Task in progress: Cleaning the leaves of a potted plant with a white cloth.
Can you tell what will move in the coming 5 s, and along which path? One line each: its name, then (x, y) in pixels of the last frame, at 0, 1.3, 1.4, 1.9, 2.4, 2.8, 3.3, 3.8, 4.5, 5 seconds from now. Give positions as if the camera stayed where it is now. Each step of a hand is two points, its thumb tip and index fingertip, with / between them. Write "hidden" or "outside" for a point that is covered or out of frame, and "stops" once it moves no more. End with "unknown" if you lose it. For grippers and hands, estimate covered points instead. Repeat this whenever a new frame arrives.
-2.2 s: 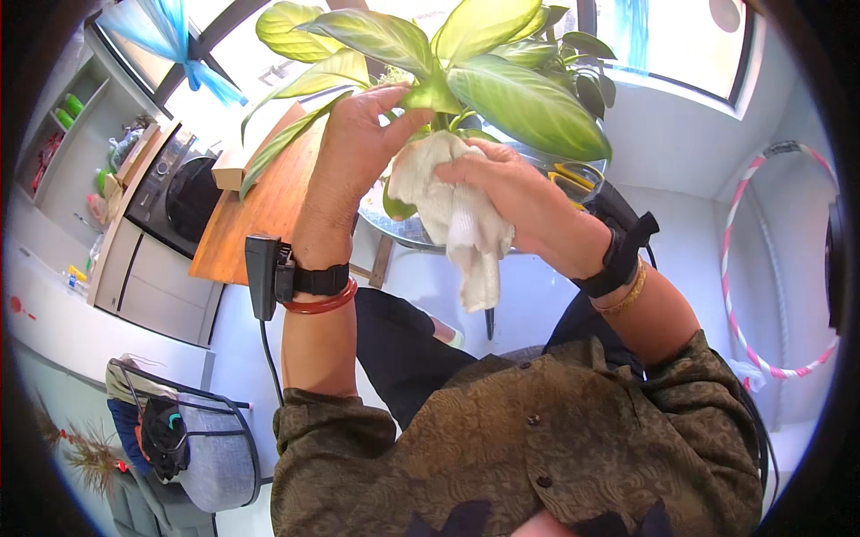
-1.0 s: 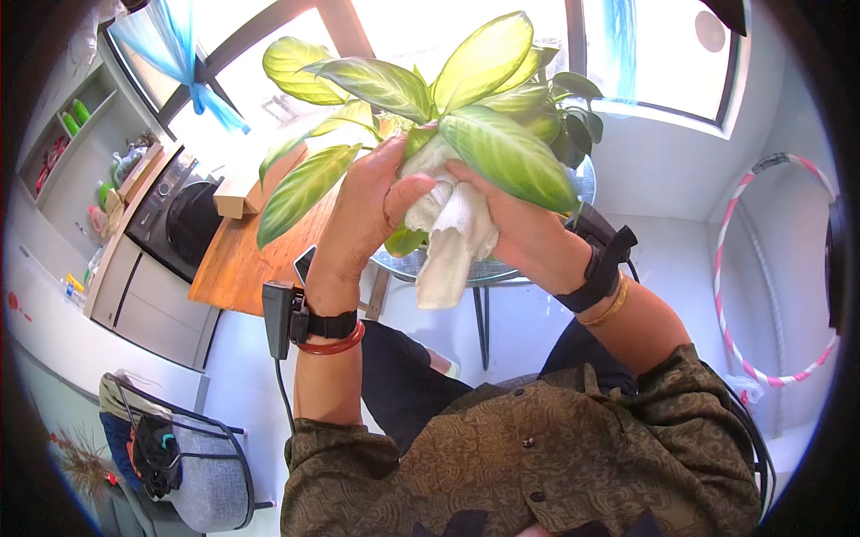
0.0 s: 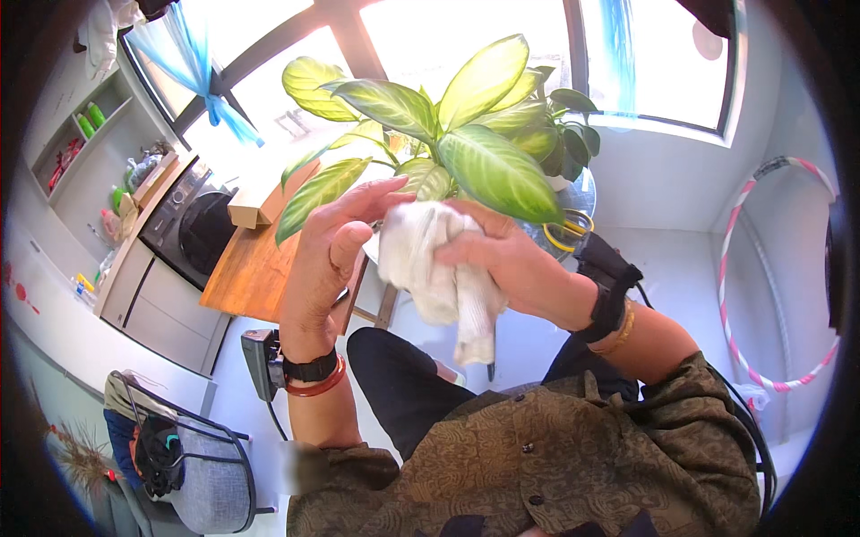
white cloth: (433, 266) (457, 143) (446, 134) (387, 90) (375, 53) (480, 60) (453, 138) (496, 163) (565, 232) (563, 231)
left hand: (363, 224)/(405, 189) (343, 106)/(412, 96) (337, 104)/(410, 82) (335, 89)/(398, 65) (316, 91)/(382, 70) (366, 138)/(405, 137) (419, 150)/(491, 140) (412, 152)/(478, 126) (444, 152)/(472, 135) (439, 198)/(462, 186)
right hand: (445, 240)/(425, 212) (443, 114)/(447, 105) (436, 113)/(436, 96) (390, 75)/(388, 57) (361, 36)/(366, 8) (459, 39)/(435, 7) (462, 125)/(440, 110) (516, 158)/(500, 142) (583, 226)/(561, 203) (535, 175)/(514, 168)

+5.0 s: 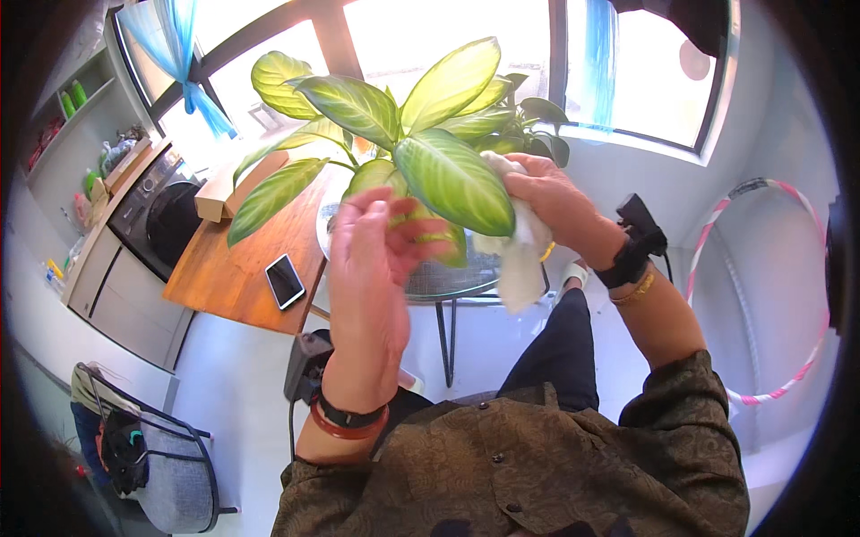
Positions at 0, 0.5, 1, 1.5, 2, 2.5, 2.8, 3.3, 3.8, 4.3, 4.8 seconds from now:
white cloth: (520, 242) (464, 252) (496, 251) (533, 228) (587, 232) (498, 316) (458, 334) (484, 299) (491, 279) (493, 259) (494, 310)
potted plant with large variegated leaves: (396, 154) (396, 154) (396, 154) (396, 154) (396, 154) (396, 154) (396, 154) (396, 154) (395, 170) stops
left hand: (387, 205)/(413, 192) (471, 155)/(441, 134) (488, 164)/(444, 116) (460, 143)/(431, 117) (345, 190)/(370, 176) (318, 254)/(338, 256) (337, 278)/(352, 277) (340, 250)/(356, 245) (353, 228)/(380, 215) (340, 248)/(378, 226) (317, 238)/(333, 231)
right hand: (494, 184)/(473, 175) (469, 146)/(442, 161) (491, 183)/(464, 158) (523, 156)/(482, 145) (617, 170)/(537, 171) (498, 298)/(476, 280) (453, 325)/(439, 313) (485, 267)/(472, 260) (489, 246)/(472, 237) (487, 236)/(473, 232) (491, 281)/(469, 276)

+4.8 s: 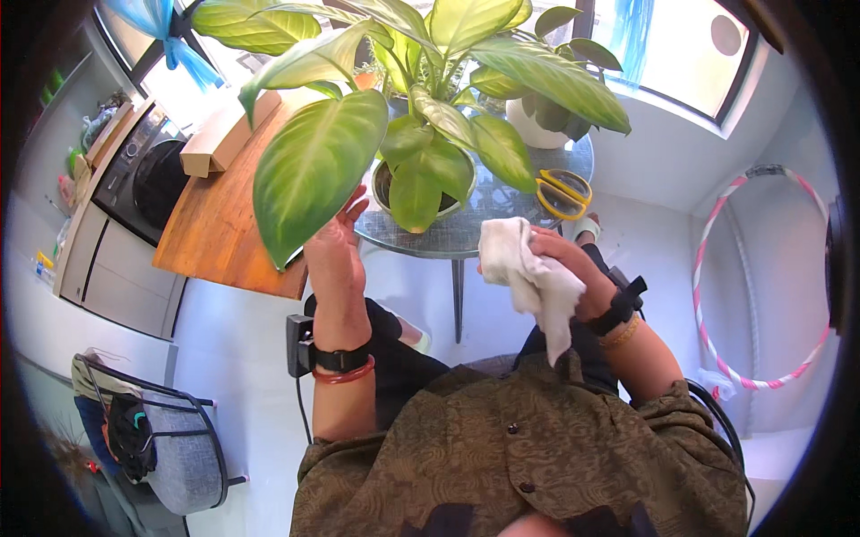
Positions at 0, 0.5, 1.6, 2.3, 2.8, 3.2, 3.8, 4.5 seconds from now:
white cloth: (528, 273) (464, 185) (454, 193) (471, 250) (453, 185) (465, 291) (503, 293) (444, 213)
left hand: (320, 188)/(339, 179) (374, 136)/(382, 134) (373, 150)/(381, 142) (366, 149)/(378, 137) (374, 157)/(386, 143) (362, 152)/(385, 141) (391, 149)/(383, 128) (393, 99)/(392, 95)
right hand: (526, 239)/(499, 231) (461, 165)/(443, 130) (420, 138)/(418, 132) (468, 225)/(437, 199) (458, 165)/(442, 133) (451, 259)/(428, 234) (500, 257)/(475, 242) (445, 159)/(432, 164)

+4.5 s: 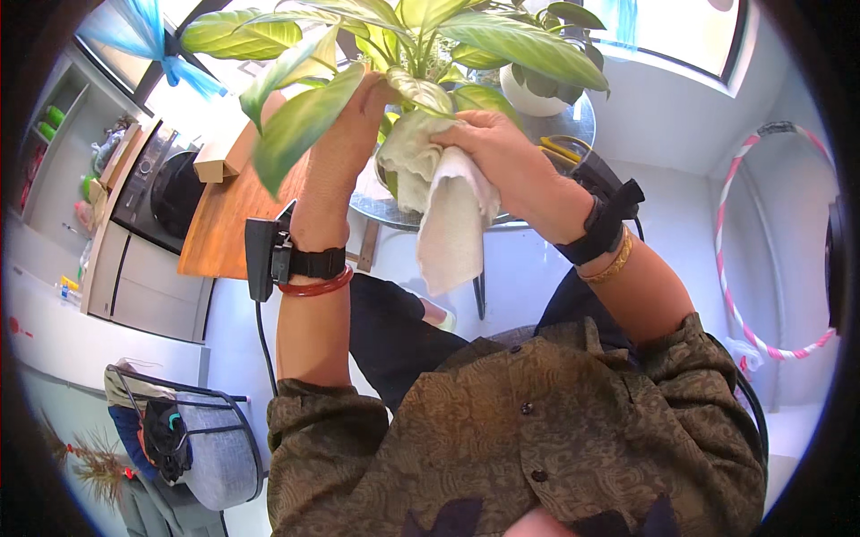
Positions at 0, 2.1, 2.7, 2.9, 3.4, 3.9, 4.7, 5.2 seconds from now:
white cloth: (441, 188) (498, 230) (484, 206) (463, 199) (437, 195) (438, 198) (469, 213) (488, 194)
left hand: (382, 86)/(382, 82) (415, 160)/(408, 114) (394, 133)/(392, 122) (397, 139)/(403, 118) (382, 146)/(412, 114) (387, 150)/(414, 115) (390, 166)/(408, 135) (366, 150)/(382, 133)
right hand: (436, 135)/(425, 142) (502, 195)/(483, 191) (491, 160)/(473, 158) (473, 151)/(456, 149) (431, 135)/(424, 139) (439, 140)/(427, 129) (478, 172)/(457, 146) (497, 162)/(493, 126)

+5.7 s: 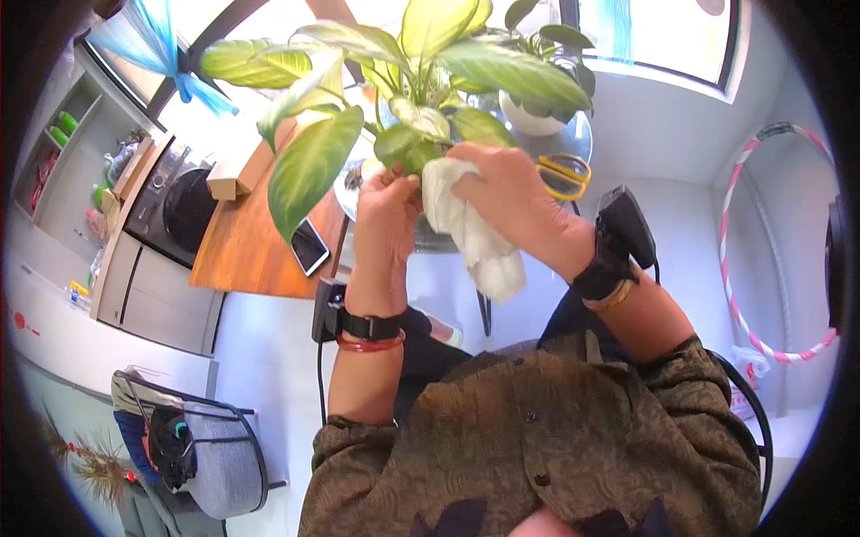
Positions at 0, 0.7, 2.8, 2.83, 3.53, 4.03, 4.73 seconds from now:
white cloth: (468, 226) (442, 213) (439, 218) (439, 218) (433, 247) (473, 285) (432, 196)
left hand: (417, 179)/(421, 160) (411, 195)/(424, 171) (391, 180)/(402, 170) (390, 179)/(400, 169) (359, 162)/(421, 169) (369, 177)/(415, 179) (402, 184)/(420, 169)
right hand: (465, 181)/(461, 168) (438, 185)/(440, 178) (441, 163)/(429, 162) (440, 163)/(428, 162) (425, 204)/(413, 197) (452, 262)/(430, 256) (439, 170)/(424, 152)

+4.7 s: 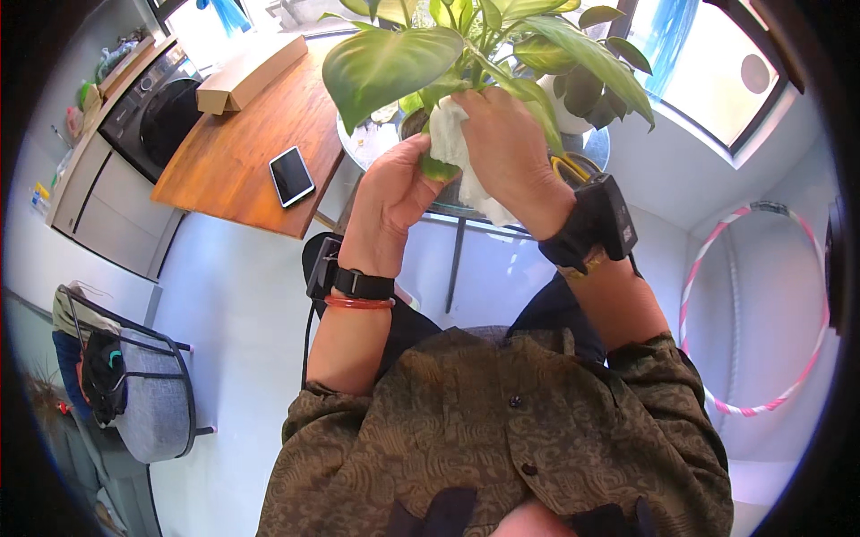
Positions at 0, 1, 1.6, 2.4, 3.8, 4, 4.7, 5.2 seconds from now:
white cloth: (457, 150) (474, 242) (504, 258) (496, 253) (415, 205) (436, 212) (468, 230) (464, 236)
left hand: (425, 130)/(448, 121) (401, 113)/(448, 114) (449, 217)/(465, 213) (468, 233)/(463, 209) (417, 184)/(414, 140) (436, 189)/(419, 149) (465, 201)/(427, 162) (457, 200)/(458, 192)
right hand: (473, 127)/(462, 104) (474, 213)/(457, 198) (521, 238)/(516, 212) (527, 250)/(522, 220) (493, 159)/(495, 121) (508, 147)/(490, 125) (518, 97)/(486, 108) (532, 170)/(521, 167)

